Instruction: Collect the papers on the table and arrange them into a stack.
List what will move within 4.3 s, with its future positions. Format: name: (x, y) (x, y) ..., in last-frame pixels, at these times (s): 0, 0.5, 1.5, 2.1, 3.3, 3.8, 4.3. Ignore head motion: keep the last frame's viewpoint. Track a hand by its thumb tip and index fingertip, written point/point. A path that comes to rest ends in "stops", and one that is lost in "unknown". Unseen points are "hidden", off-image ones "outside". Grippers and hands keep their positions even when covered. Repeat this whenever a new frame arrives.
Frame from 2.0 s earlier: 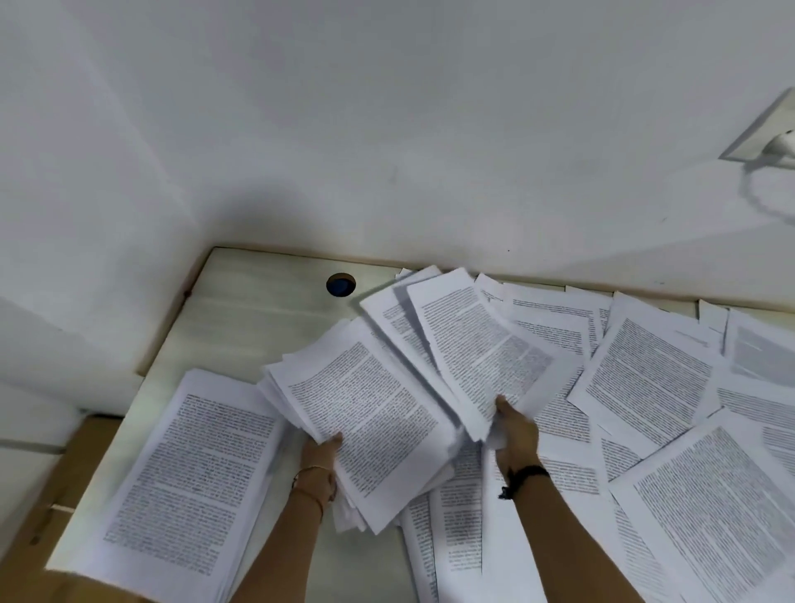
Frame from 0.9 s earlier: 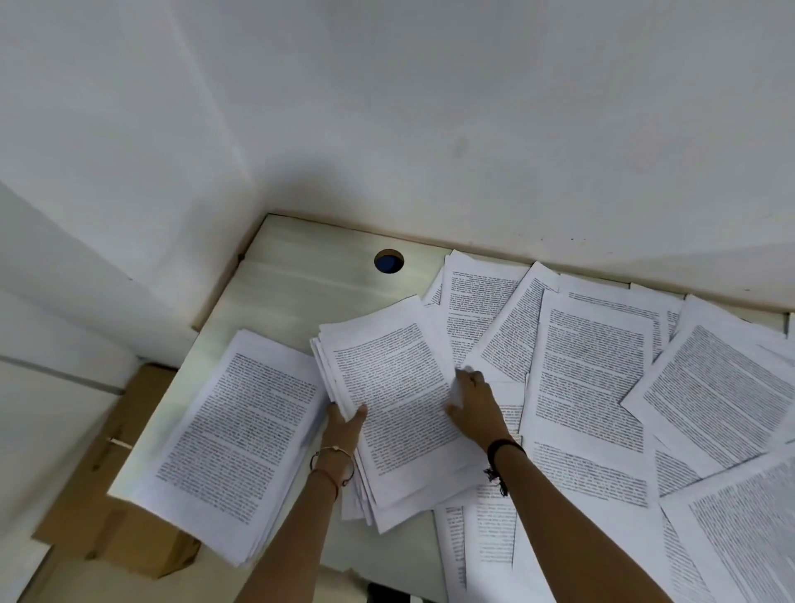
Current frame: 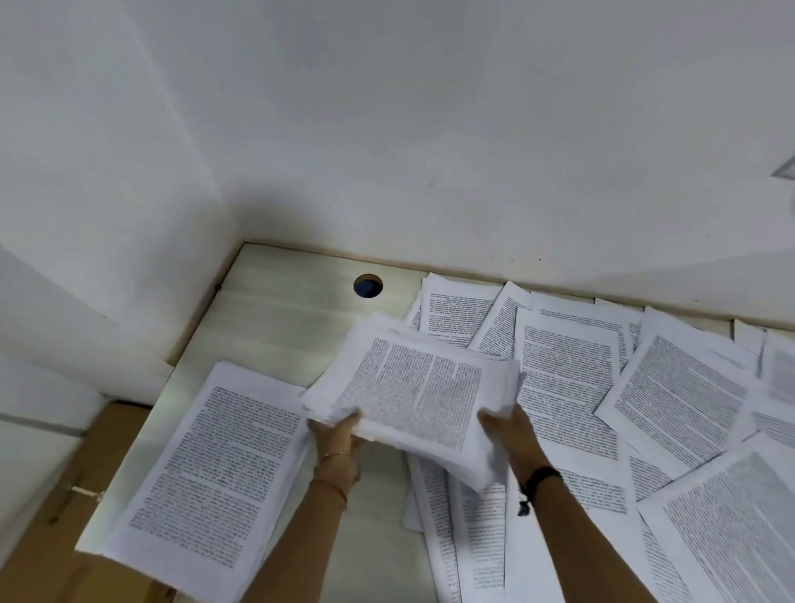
bundle of printed papers: (412, 398) (430, 426) (407, 437) (409, 429) (406, 373) (383, 382) (384, 379)
left hand: (364, 412)/(337, 402) (371, 404)/(352, 395) (352, 405)/(330, 394) (337, 368)/(332, 377) (370, 371)/(354, 369) (347, 416)/(334, 408) (356, 428)/(351, 412)
right hand: (476, 415)/(478, 401) (493, 426)/(512, 432) (461, 400)/(465, 385) (457, 370)/(451, 359) (450, 329)/(459, 322) (446, 412)/(452, 391) (455, 424)/(463, 410)

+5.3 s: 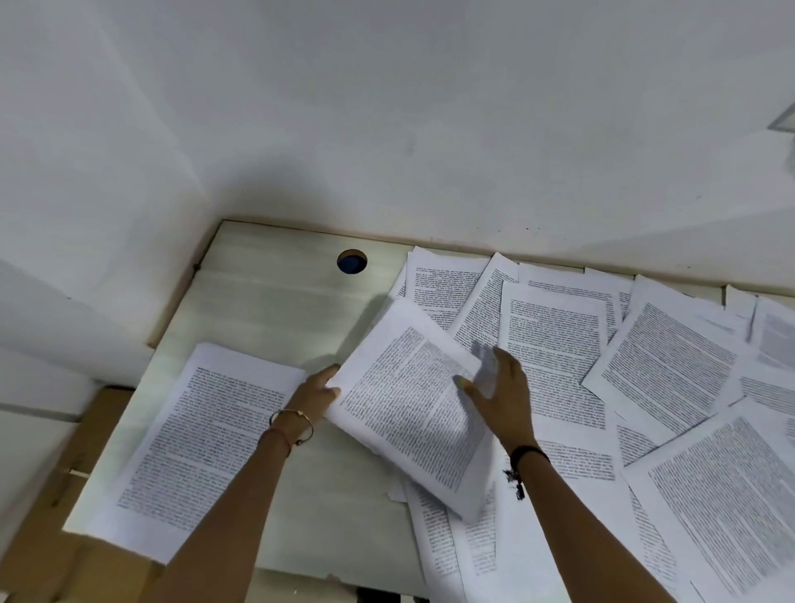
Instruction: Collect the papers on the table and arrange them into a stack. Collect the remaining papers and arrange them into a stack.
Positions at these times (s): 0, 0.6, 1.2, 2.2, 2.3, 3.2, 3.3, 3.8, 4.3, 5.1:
thick stack of printed papers: (196, 450) (196, 450) (196, 450) (216, 453) (218, 451) (274, 375) (272, 376) (251, 375) stops
bundle of printed papers: (414, 404) (390, 418) (394, 412) (208, 448) (211, 447) hidden hidden hidden hidden hidden
bundle of printed papers: (515, 522) (515, 522) (515, 522) (515, 522) (515, 522) (515, 522) (515, 522) (515, 522) (515, 518) (539, 513)
left hand: (336, 389)/(337, 366) (332, 376)/(329, 372) (336, 373)/(327, 353) (142, 452)/(132, 420) (148, 459)/(130, 432) (218, 399)/(205, 377) (222, 400)/(210, 378) (395, 446)/(399, 448) (436, 479)/(421, 462) (514, 480)/(474, 470)
right hand: (456, 380)/(493, 353) (441, 347)/(438, 337) (436, 358)/(443, 346) (264, 446)/(265, 459) (270, 445)/(273, 463) (325, 388)/(330, 375) (338, 385)/(341, 371) (491, 452)/(497, 428) (510, 508)/(529, 477) (553, 488)/(564, 445)

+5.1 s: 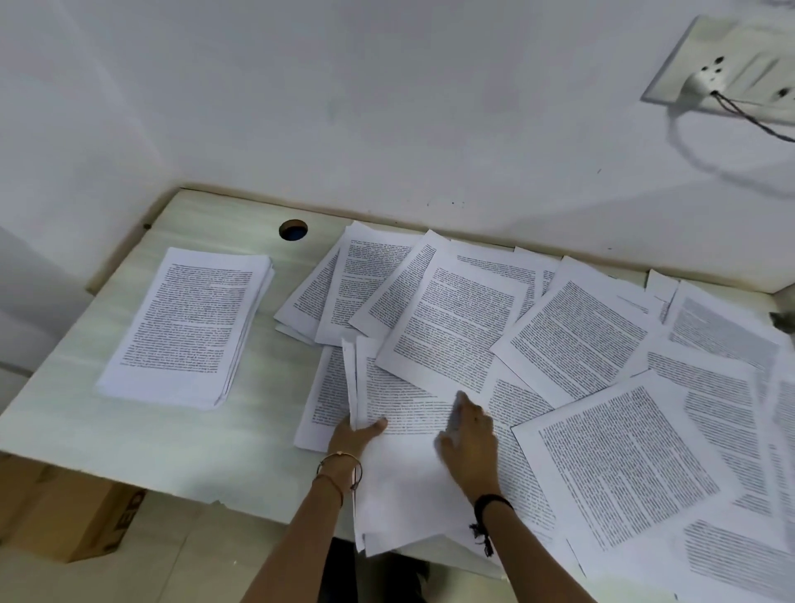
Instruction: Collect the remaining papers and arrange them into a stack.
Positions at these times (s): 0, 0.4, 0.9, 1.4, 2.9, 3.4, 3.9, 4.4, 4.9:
bundle of printed papers: (407, 448) (359, 413) (295, 359) (291, 341) (286, 327) (216, 327) (215, 325) (258, 346) (264, 342)
printed paper sheet: (452, 326) (452, 326) (439, 298) (407, 286) (292, 320) hidden hidden hidden hidden
few overlapping printed sheets: (354, 283) (354, 283) (354, 283) (354, 283) (354, 283) (354, 283) (355, 275) (333, 282) (322, 307)
left hand: (396, 422)/(372, 419) (317, 408)/(309, 396) (251, 367)/(242, 369) (255, 344)/(252, 338) (251, 330)/(249, 328) (172, 341)/(165, 334) (171, 340)/(164, 333) (256, 319)/(259, 326) (272, 335)/(271, 338)
right hand: (442, 438)/(461, 401) (452, 384)/(495, 382) (427, 356)/(473, 355) (407, 332)/(419, 336) (365, 349)/(364, 325) (297, 362)/(329, 316) (329, 339)/(337, 307) (322, 345)/(312, 318) (339, 331)/(364, 315)

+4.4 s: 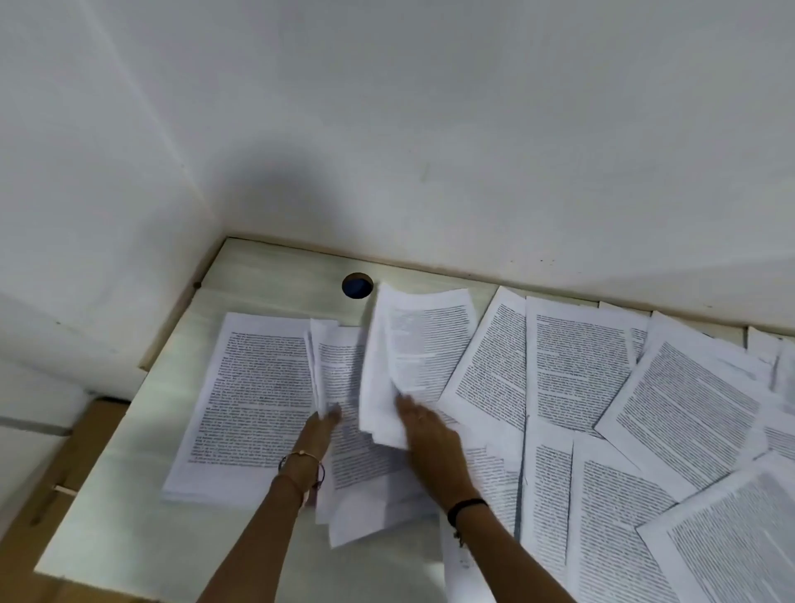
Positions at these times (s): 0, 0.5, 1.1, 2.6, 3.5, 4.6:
bundle of printed papers: (360, 454) (359, 441) (406, 424) (416, 435) (407, 380) (450, 394)
few overlapping printed sheets: (416, 354) (402, 380) (400, 375) hidden hidden hidden
left hand: (342, 407)/(339, 410) (356, 421)/(349, 419) (393, 420)/(371, 429) (356, 411)/(342, 407) (416, 412)/(413, 404) (388, 392)/(394, 417)
right hand: (420, 438)/(403, 404) (436, 419)/(455, 394) (455, 416)/(460, 390) (474, 428)/(483, 406) (481, 414)/(491, 406) (488, 460)/(490, 459)

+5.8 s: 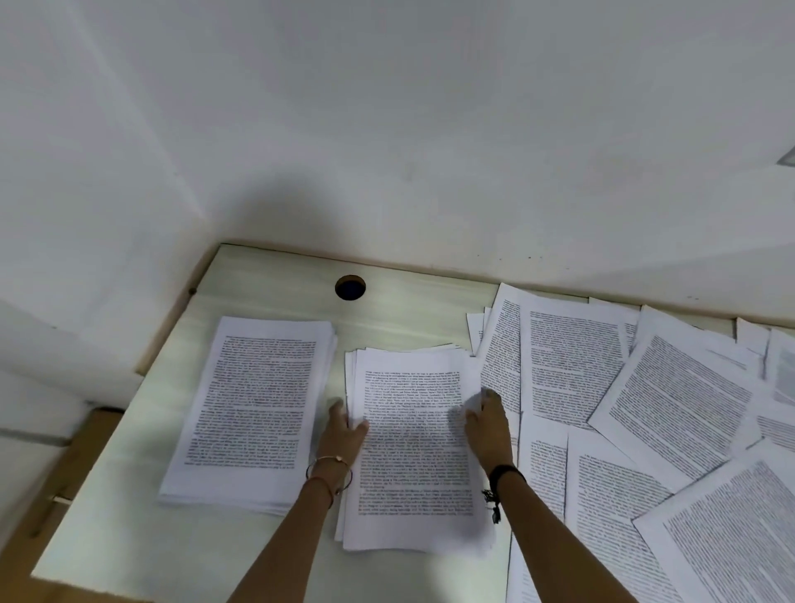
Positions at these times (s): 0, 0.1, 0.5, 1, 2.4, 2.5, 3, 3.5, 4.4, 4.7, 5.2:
bundle of printed papers: (416, 448) (416, 446) (416, 427) (423, 404) (474, 418) (474, 418) (428, 449) (427, 456) (425, 438) (419, 378) (414, 388)
left hand: (367, 422)/(346, 403) (367, 404)/(346, 387) (362, 368)/(336, 360) (366, 375)/(349, 355) (397, 420)/(382, 402) (386, 421)/(383, 406) (344, 412)/(345, 392) (365, 388)/(368, 369) (375, 380)/(351, 353) (357, 411)/(362, 410) (358, 444)/(345, 423)
right hand: (472, 415)/(483, 392) (471, 408)/(480, 387) (461, 379)/(469, 355) (463, 361)/(479, 330) (533, 449)/(557, 441) (546, 444)/(563, 439) (502, 440)/(515, 433) (460, 397)/(466, 391) (460, 384)/(460, 368) (465, 356)/(480, 351) (468, 441)/(472, 421)

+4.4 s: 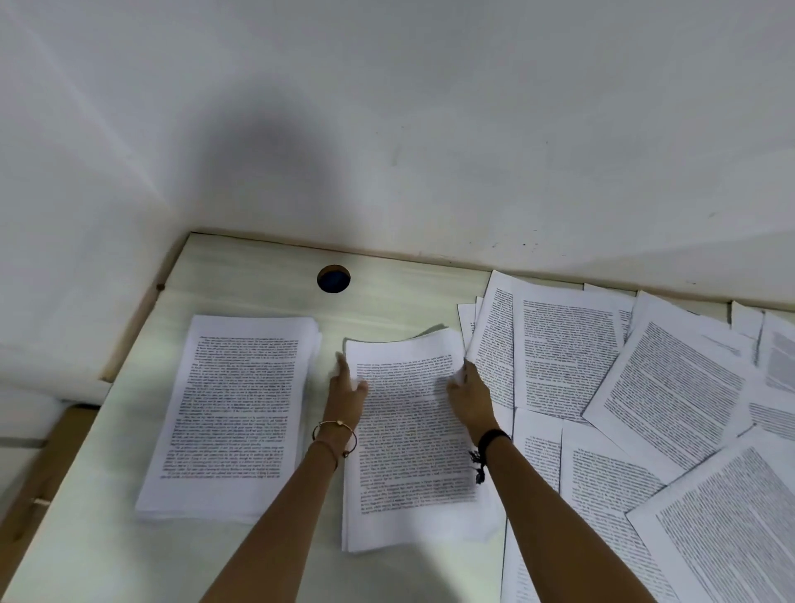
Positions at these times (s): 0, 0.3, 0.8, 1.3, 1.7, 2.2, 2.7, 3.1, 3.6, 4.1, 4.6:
thick stack of printed papers: (231, 413) (231, 413) (231, 413) (231, 413) (231, 413) (240, 413) (325, 398) (364, 398) (371, 403) stops
bundle of printed papers: (416, 438) (409, 375) (404, 387) (389, 384) (245, 407) (238, 411) hidden hidden hidden hidden hidden
printed paper sheet: (729, 525) (729, 525) (729, 525) (729, 525) (729, 525) (729, 525) (729, 525) (729, 525) (729, 525) (721, 521) (712, 495)
left hand: (363, 379)/(337, 351) (345, 412)/(350, 409) (347, 448)/(332, 424) (314, 453)/(316, 412) (157, 493)/(159, 457) (175, 489)/(154, 461) (267, 468)/(251, 436) (316, 447)/(305, 423) (507, 501)/(516, 494) (657, 553)/(635, 516) (676, 478)/(659, 486)
right hand: (452, 380)/(451, 362) (457, 352)/(472, 345) (461, 440)/(465, 418) (446, 430)/(450, 414) (321, 437)/(323, 435) (293, 463)/(296, 427) (377, 449)/(378, 425) (438, 450)/(432, 435) (635, 535)/(634, 500) outside outside/(793, 556)

